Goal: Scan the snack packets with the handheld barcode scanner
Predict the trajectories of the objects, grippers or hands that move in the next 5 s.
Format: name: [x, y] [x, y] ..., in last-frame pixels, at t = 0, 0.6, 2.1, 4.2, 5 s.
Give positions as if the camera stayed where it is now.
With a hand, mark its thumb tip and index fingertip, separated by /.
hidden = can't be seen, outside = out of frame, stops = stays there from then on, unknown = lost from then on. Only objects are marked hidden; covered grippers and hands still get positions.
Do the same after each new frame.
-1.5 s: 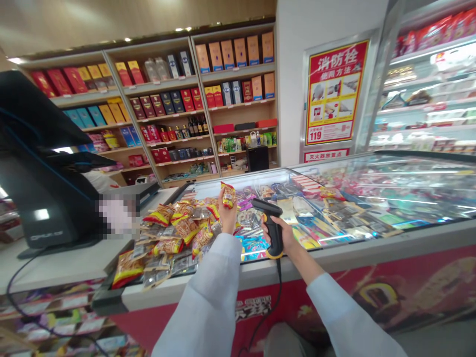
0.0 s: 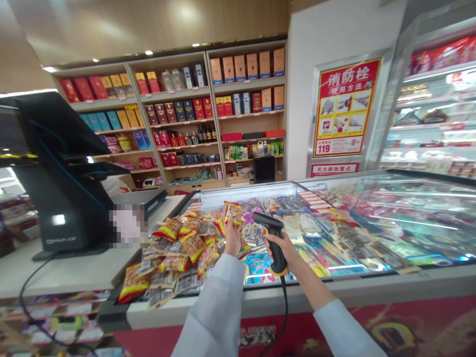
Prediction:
black and yellow barcode scanner: [274, 240] [263, 242] [245, 251] hidden [402, 239]
yellow and red snack packet: [233, 213] [230, 214] [170, 225] hidden hidden
left hand: [229, 215]/[232, 208] [220, 216]/[230, 207] [171, 220]/[168, 217] [297, 229]/[290, 210] [352, 242]/[351, 228]
right hand: [265, 235]/[266, 238] [253, 234]/[256, 242] [237, 244]/[239, 253] unknown

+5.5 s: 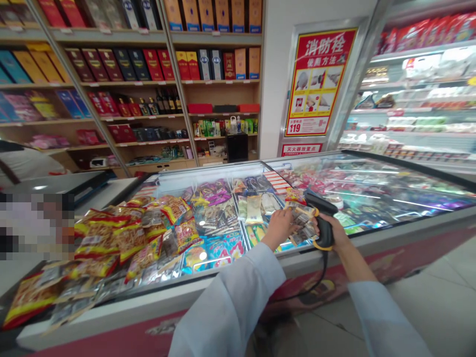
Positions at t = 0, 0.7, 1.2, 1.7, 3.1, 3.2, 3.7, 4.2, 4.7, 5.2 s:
black and yellow barcode scanner: [323, 218] [323, 218] [252, 225] [226, 243] [222, 241] [216, 241] [196, 252] [197, 253] [249, 234] [317, 221]
clear packet of dark snack: [299, 220] [291, 211] [202, 199] hidden [162, 199] [150, 206] [147, 230] [148, 227] [157, 231] [157, 231]
left hand: [300, 227]/[293, 220] [289, 222]/[282, 198] [208, 206]/[197, 187] unknown
right hand: [319, 214]/[315, 215] [317, 212]/[315, 213] [247, 222]/[247, 223] [219, 235]/[220, 242] [217, 234]/[217, 240] [212, 234]/[212, 241] [189, 245]/[190, 256] [189, 244]/[191, 253] [243, 228]/[242, 228] [314, 216]/[311, 216]

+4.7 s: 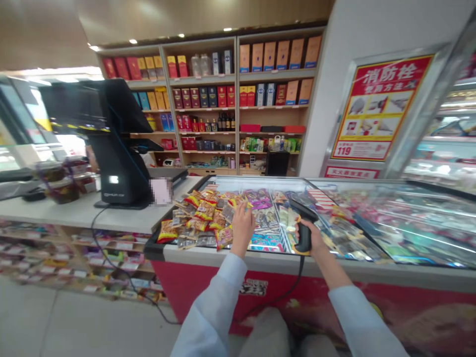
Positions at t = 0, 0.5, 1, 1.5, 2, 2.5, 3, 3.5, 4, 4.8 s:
black and yellow barcode scanner: [303, 226] [368, 233] [385, 237] [380, 236] [379, 235] [349, 224] [287, 225] [285, 229] [285, 230] [284, 225]
clear packet of dark snack: hidden hidden [345, 243] [343, 240] [330, 222] [280, 199] [249, 202] [250, 199] [250, 198] [241, 191]
left hand: [251, 215]/[254, 211] [279, 219]/[281, 217] [337, 237]/[334, 228] [350, 251]/[340, 235] [337, 229]/[336, 221] [284, 208]/[281, 194] [251, 208]/[251, 197] [253, 209]/[252, 197] [253, 209]/[252, 197] [245, 201]/[244, 189]
right hand: [299, 220]/[297, 221] [364, 227]/[361, 228] [380, 228]/[378, 231] [377, 230]/[372, 231] [376, 229]/[373, 230] [344, 216]/[343, 220] [283, 217]/[282, 224] [281, 222]/[280, 229] [281, 222]/[280, 229] [280, 218]/[280, 223]

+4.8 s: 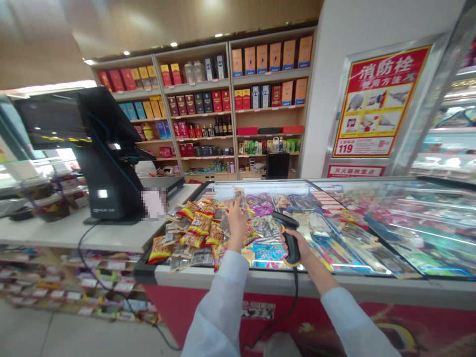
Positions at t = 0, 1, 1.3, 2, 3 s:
black and yellow barcode scanner: [289, 237] [265, 240] stops
clear packet of dark snack: [239, 199] [217, 218] stops
left hand: [244, 211]/[242, 197] [216, 225]/[215, 215] stops
right hand: [284, 229]/[284, 234] [260, 231]/[260, 240] [260, 231]/[260, 241] [261, 232]/[257, 237] [260, 233]/[260, 240]

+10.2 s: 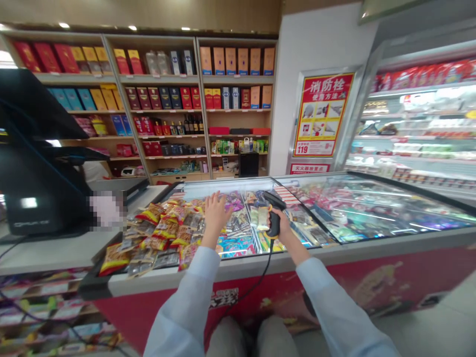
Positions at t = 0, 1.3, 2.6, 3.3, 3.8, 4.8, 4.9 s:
black and yellow barcode scanner: [274, 213] [323, 221] hidden [260, 218] [261, 217] [228, 224] [227, 225]
clear packet of dark snack: hidden [297, 217] [233, 205] [232, 202] [231, 201] [158, 209] [160, 208]
left hand: [229, 206]/[226, 196] [304, 219]/[295, 211] [234, 207]/[230, 200] [234, 206]/[230, 195] [234, 206]/[228, 194] [156, 211]/[151, 207] [157, 212]/[152, 206]
right hand: [271, 209]/[271, 212] [321, 214]/[320, 217] unknown

